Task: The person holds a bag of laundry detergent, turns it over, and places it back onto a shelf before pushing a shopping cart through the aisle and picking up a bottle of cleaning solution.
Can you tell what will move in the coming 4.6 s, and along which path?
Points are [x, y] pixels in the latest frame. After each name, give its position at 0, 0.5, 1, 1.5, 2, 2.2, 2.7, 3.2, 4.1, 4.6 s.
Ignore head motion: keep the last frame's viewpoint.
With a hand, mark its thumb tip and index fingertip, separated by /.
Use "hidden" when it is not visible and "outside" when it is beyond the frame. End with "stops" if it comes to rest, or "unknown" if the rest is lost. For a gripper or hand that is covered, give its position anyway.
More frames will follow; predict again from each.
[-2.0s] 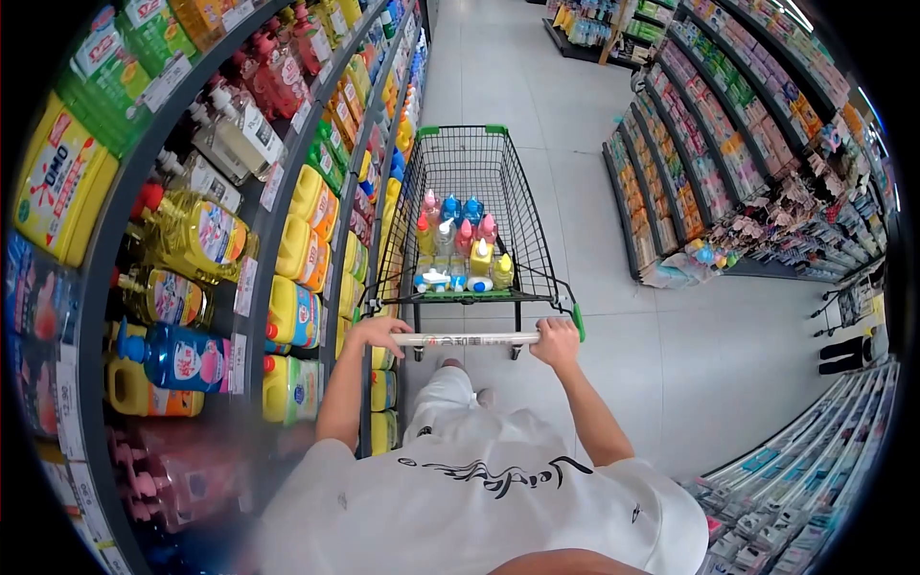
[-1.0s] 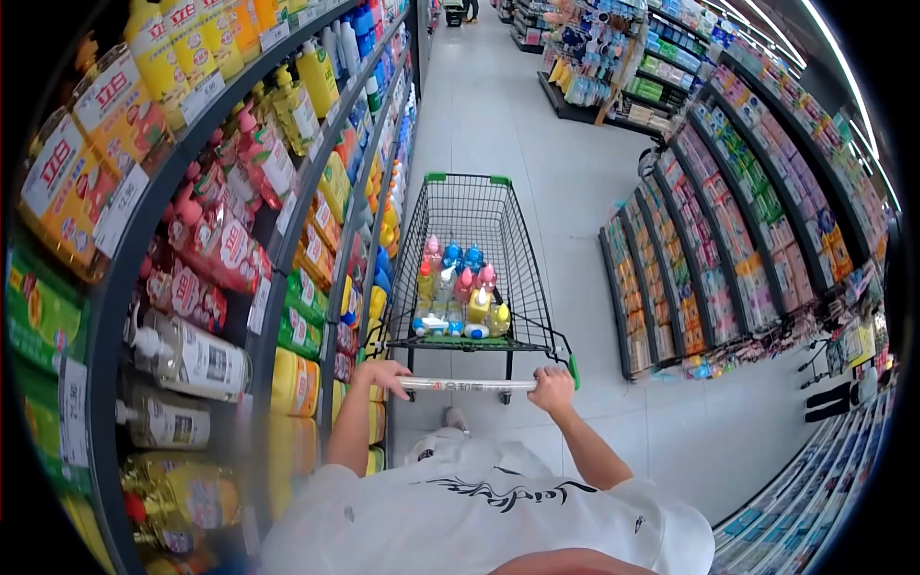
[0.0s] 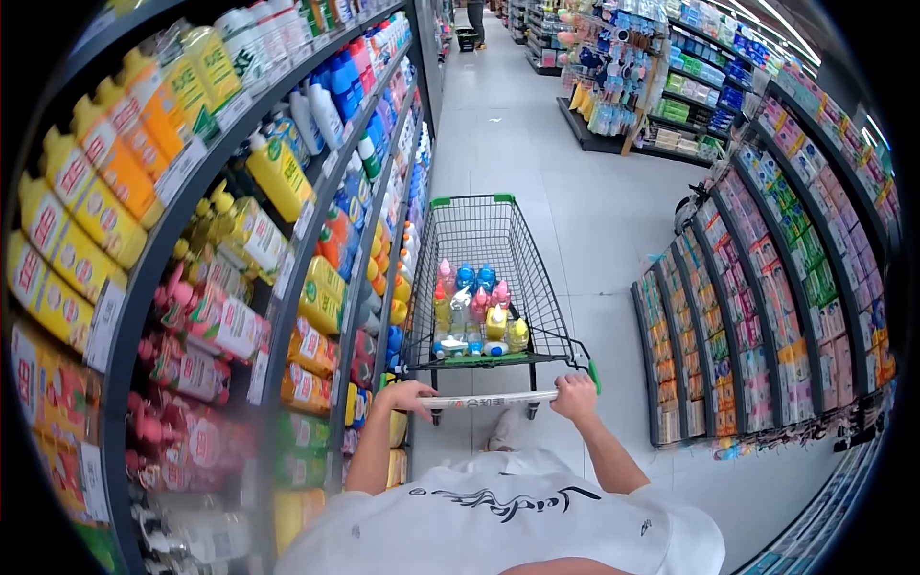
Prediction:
black wire shopping cart with green trim: [477, 295] [486, 241] [488, 202] [483, 166] [493, 127] [501, 133] [522, 121] [520, 114] [503, 109] [493, 106]
left hand: [427, 420]/[436, 396] [435, 347]/[443, 326] [452, 297]/[458, 283] [480, 245]/[479, 245] [539, 168]/[532, 155] [536, 158]/[533, 149] [523, 162]/[519, 156] [512, 157]/[507, 155] [459, 131]/[453, 132] [473, 126]/[467, 128]
right hand: [560, 393]/[561, 387] [558, 317]/[559, 311] [560, 261]/[561, 256] [571, 208]/[566, 204] [545, 203]/[547, 207] [538, 186]/[532, 197] [567, 155]/[563, 163] [578, 133]/[571, 143] [571, 97]/[561, 111] [550, 84]/[546, 97]

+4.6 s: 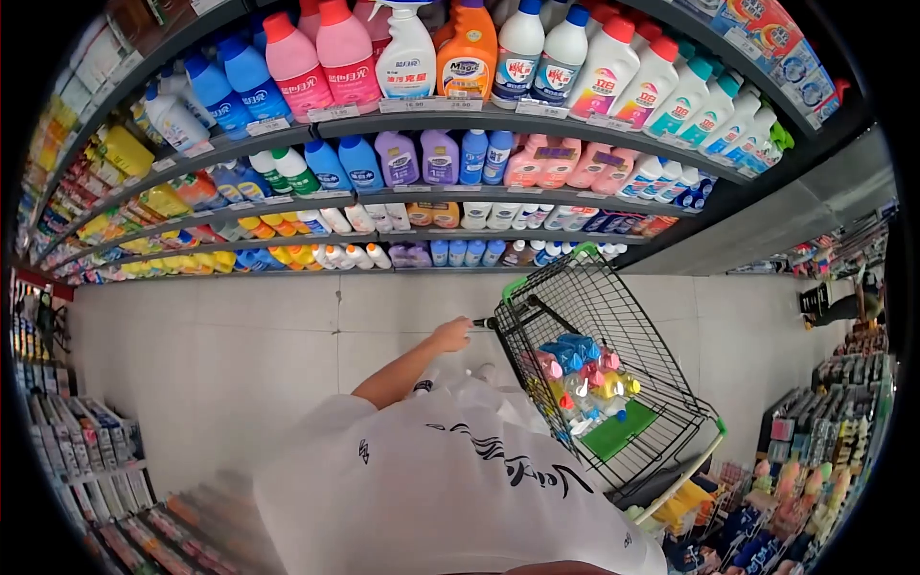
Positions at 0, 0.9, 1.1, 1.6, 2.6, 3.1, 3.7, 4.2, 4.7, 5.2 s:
black wire shopping cart with green trim: [597, 377] [634, 341] [644, 326] [651, 317] [651, 335] [639, 341] [605, 343] [573, 339] [549, 329] [521, 316]
left hand: [467, 340]/[470, 327] [484, 350]/[485, 335] [487, 355]/[486, 339] [483, 357]/[483, 341] [528, 328]/[543, 307] [508, 338]/[527, 321] [474, 325]/[488, 303] [442, 328]/[444, 302] [416, 337]/[410, 319] [402, 349]/[395, 334]
right hand: [620, 497]/[599, 484] [643, 386]/[635, 396] [634, 370]/[629, 379] [641, 357]/[636, 364] [631, 373]/[617, 382] [638, 396]/[623, 398] [697, 480]/[687, 471] [684, 436]/[669, 445] [674, 417]/[660, 426] [663, 391]/[650, 402]

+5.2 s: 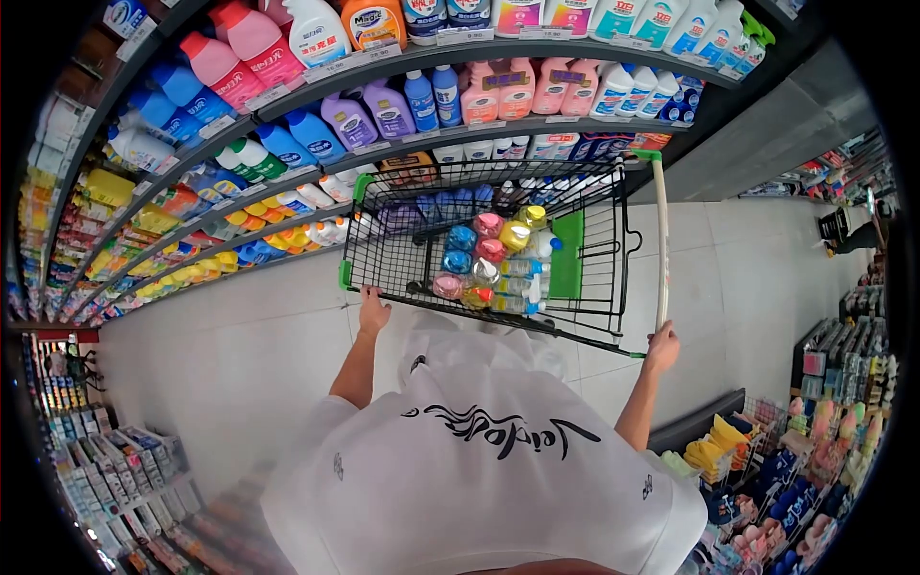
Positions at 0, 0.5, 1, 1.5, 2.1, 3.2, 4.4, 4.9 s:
black wire shopping cart with green trim: [499, 253] [470, 245] [454, 251] [454, 247] [453, 245] [418, 254] [363, 260] [330, 268]
left hand: [388, 306]/[379, 292] [378, 311]/[367, 300] [381, 312]/[374, 302] [383, 314]/[377, 299] [377, 320]/[374, 302] [325, 321]/[324, 311] [286, 332]/[283, 321] [268, 345]/[259, 322]
right hand: [670, 320]/[658, 334] [647, 298]/[634, 317] [627, 307]/[612, 322] [625, 306]/[609, 320] [638, 313]/[623, 315] [561, 342]/[559, 337] [474, 355]/[486, 356] [426, 362]/[443, 366]

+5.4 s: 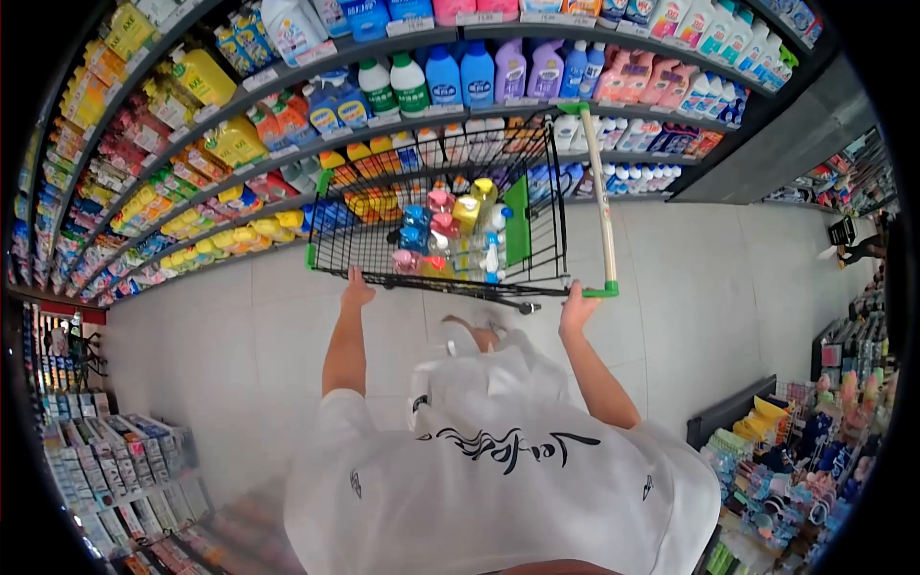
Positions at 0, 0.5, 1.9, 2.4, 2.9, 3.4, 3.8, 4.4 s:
black wire shopping cart with green trim: [448, 216] [431, 226] [427, 212] stops
white cleaner bottle with blue cap: [494, 217] [494, 217] [485, 223] [479, 225] [484, 217] [497, 193] [447, 156] [399, 143]
left hand: [368, 290]/[357, 264] [357, 283]/[353, 276] [341, 268]/[344, 261] [342, 266]/[347, 256] [354, 278]/[352, 270] [379, 182]/[387, 163] [359, 163]/[373, 141] [330, 150]/[334, 132]
right hand: [575, 281]/[585, 287] [552, 288]/[564, 292] [483, 208]/[494, 213] [474, 200]/[484, 204] [476, 193]/[489, 202] [450, 150]/[474, 157] [348, 86]/[366, 81] [297, 85]/[325, 89]

